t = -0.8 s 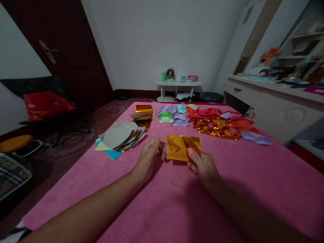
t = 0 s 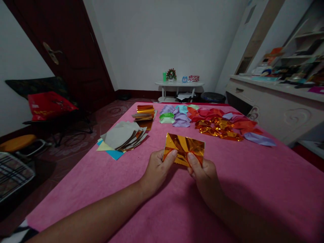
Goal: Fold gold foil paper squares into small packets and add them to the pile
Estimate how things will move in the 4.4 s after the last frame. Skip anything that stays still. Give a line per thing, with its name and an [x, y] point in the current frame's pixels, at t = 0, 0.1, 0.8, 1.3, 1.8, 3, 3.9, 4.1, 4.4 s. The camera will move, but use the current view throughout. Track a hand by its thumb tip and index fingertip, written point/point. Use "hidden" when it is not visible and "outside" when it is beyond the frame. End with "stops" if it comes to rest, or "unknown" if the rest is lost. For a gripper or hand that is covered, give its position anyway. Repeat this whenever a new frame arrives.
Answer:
gold foil paper sheet: [184, 148] [184, 149] [174, 160] [181, 147] [179, 147] [191, 170] [177, 150] [180, 150] [182, 150]
left hand: [178, 150]/[184, 158] [178, 151]/[183, 159] [170, 148]/[166, 154] [171, 152]/[171, 138] [179, 163]/[183, 166] [174, 158]/[175, 140] [166, 152]/[173, 147] [170, 154]/[174, 146] [173, 156]/[177, 149]
right hand: [189, 153]/[193, 173] [189, 154]/[193, 173] [184, 158]/[192, 174] [191, 152]/[189, 166] [184, 161]/[184, 167] [190, 155]/[188, 160] [187, 163]/[182, 148] [190, 157]/[185, 149] [191, 153]/[189, 149]

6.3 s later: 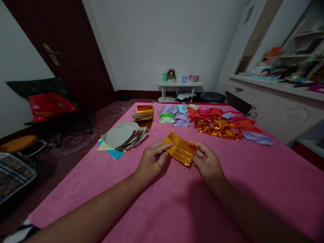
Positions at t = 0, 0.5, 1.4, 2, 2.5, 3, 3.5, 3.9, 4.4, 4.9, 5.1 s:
gold foil paper sheet: [179, 148] [177, 151] [176, 153] [176, 155] [175, 155] [176, 156] stops
left hand: [168, 152]/[174, 146] [168, 152]/[174, 147] [168, 154]/[175, 150] [168, 155]/[176, 151] [168, 155]/[176, 152] [167, 155]/[176, 151] [167, 155]/[177, 152] [167, 156]/[177, 152] [168, 157]/[179, 155] stops
right hand: [189, 153]/[189, 145] [187, 155]/[184, 154] [185, 159]/[182, 158] [183, 160]/[181, 160] [183, 160]/[180, 160] [182, 161]/[180, 161] [183, 161]/[180, 161] [183, 162]/[180, 162] [186, 163]/[180, 163] [188, 164]/[179, 162] [189, 164]/[178, 162]

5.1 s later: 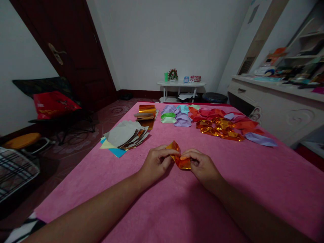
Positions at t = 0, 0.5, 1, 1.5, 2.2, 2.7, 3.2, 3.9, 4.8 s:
gold foil paper sheet: [178, 158] [182, 145] [194, 143] [185, 148] [192, 143] [173, 145] [177, 150] [182, 150] [180, 148]
left hand: [170, 157]/[181, 155] [170, 154]/[178, 145] [183, 161]/[181, 141] [187, 159]/[186, 167] [160, 140]/[163, 153] [165, 143]/[167, 148] [169, 146]/[171, 150] [173, 151]/[174, 144] [175, 153]/[176, 150]
right hand: [191, 164]/[180, 161] [199, 150]/[201, 141] [192, 148]/[192, 160] [185, 154]/[191, 167] [200, 147]/[203, 162] [201, 147]/[197, 158] [192, 152]/[193, 152] [194, 150]/[193, 153] [189, 154]/[188, 152]

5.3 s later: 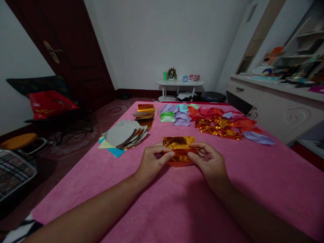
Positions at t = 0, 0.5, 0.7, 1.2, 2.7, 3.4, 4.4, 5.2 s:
gold foil paper sheet: [180, 151] [180, 155] [180, 157] [178, 164] [179, 165] [180, 146] [178, 166] [182, 159]
left hand: [175, 153]/[175, 155] [175, 155]/[175, 150] [174, 154]/[175, 153] [180, 158]/[181, 161] [170, 152]/[169, 156] [175, 150]/[172, 161] [176, 152]/[167, 162] [177, 161]/[175, 147]
right hand: [188, 153]/[190, 147] [187, 153]/[188, 148] [189, 153]/[188, 152] [185, 158]/[186, 161] [187, 156]/[190, 162] [191, 156]/[196, 167] [184, 155]/[188, 158] [192, 150]/[194, 155]

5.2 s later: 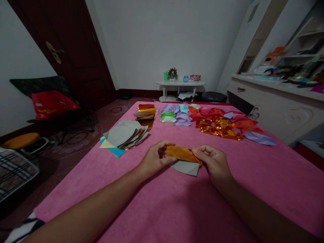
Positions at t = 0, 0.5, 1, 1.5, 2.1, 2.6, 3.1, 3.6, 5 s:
gold foil paper sheet: [182, 159] [176, 156] [175, 153] [175, 151] [174, 149] [174, 150] [173, 149] [171, 147] [177, 144]
left hand: [177, 161]/[176, 147] [170, 148]/[168, 150] [166, 150]/[166, 142] [170, 156]/[173, 159] [172, 152]/[168, 155] [168, 154]/[167, 153] [170, 156]/[166, 141] [168, 147]/[166, 146] [169, 142]/[165, 153]
right hand: [192, 150]/[195, 155] [188, 166]/[181, 164] [182, 164]/[178, 150] [188, 163]/[181, 159] [183, 152]/[180, 154] [181, 152]/[184, 149] [180, 154]/[183, 152] [176, 148]/[180, 146] [180, 144]/[181, 147]

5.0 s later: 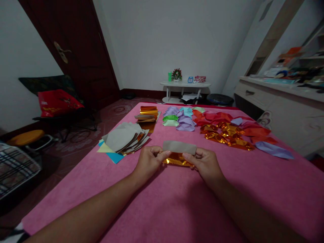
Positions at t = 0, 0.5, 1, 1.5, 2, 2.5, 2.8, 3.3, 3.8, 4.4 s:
gold foil paper sheet: [179, 154] [174, 142] [177, 146] [175, 157] [170, 152] [173, 165] [172, 171] stops
left hand: [171, 151]/[166, 163] [165, 145]/[162, 158] [166, 145]/[161, 157] [156, 138]/[154, 148] [165, 145]/[161, 140] [169, 155]/[170, 153] [167, 161]/[170, 156] [156, 178]/[176, 178] [168, 181]/[167, 181] [168, 183]/[169, 184]

